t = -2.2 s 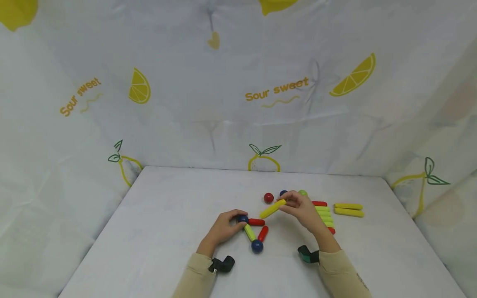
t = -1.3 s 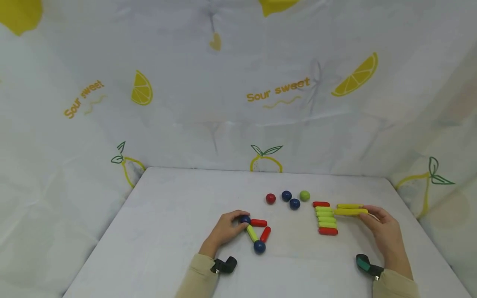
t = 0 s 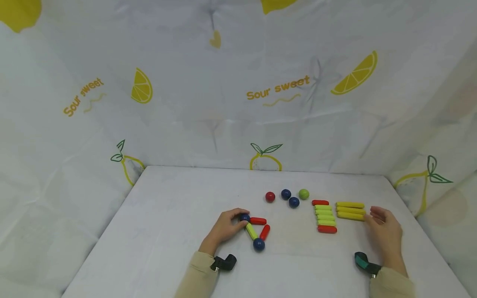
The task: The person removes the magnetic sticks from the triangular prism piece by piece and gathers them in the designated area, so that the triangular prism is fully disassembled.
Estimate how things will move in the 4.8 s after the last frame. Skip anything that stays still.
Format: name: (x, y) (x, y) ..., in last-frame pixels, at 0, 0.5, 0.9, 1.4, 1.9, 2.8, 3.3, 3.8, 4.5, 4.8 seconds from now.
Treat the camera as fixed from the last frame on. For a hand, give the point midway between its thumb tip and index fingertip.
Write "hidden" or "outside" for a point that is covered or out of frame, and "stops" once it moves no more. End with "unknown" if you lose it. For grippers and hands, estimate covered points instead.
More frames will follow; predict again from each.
short red magnetic stick: (258, 221) (258, 221) (258, 221) (258, 220) (258, 220) (268, 208) (313, 219) (330, 234) (328, 234) (326, 237)
right hand: (375, 212) (345, 203) (294, 209) (263, 220) (265, 221) (276, 210) (321, 219) (338, 234) (341, 237) (340, 233)

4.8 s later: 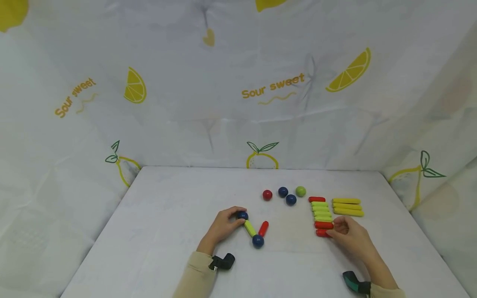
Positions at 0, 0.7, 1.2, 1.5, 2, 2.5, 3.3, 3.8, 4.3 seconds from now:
short red magnetic stick: (263, 228) (263, 228) (264, 229) (265, 230) (268, 221) (287, 216) (327, 235) stops
dark blue ball: (258, 241) (258, 241) (258, 241) (256, 241) (258, 238) (264, 228) (265, 220) stops
right hand: (336, 229) (282, 223) (269, 228) (270, 229) (273, 222) (293, 216) (335, 237) (337, 240) (335, 236)

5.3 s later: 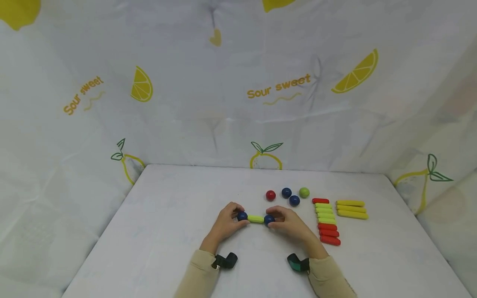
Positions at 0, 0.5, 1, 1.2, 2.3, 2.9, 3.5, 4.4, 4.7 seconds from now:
dark blue ball: (269, 220) (270, 220) (269, 219) (270, 218) (281, 204) stops
short lime green magnetic stick: (256, 219) (256, 220) (256, 219) (256, 219) (255, 218) (255, 218) (255, 218) (261, 211) (263, 212)
right hand: (273, 219) (272, 221) (272, 218) (274, 217) (284, 202) (280, 202) (264, 217) (269, 214) (272, 213)

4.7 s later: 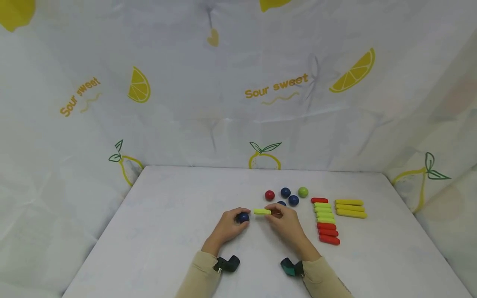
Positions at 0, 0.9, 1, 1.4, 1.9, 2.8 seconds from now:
short lime green magnetic stick: (262, 212) (327, 235) (329, 239) (330, 244) stops
right hand: (271, 213) (334, 237) (337, 241) (341, 247) (342, 248) (343, 242)

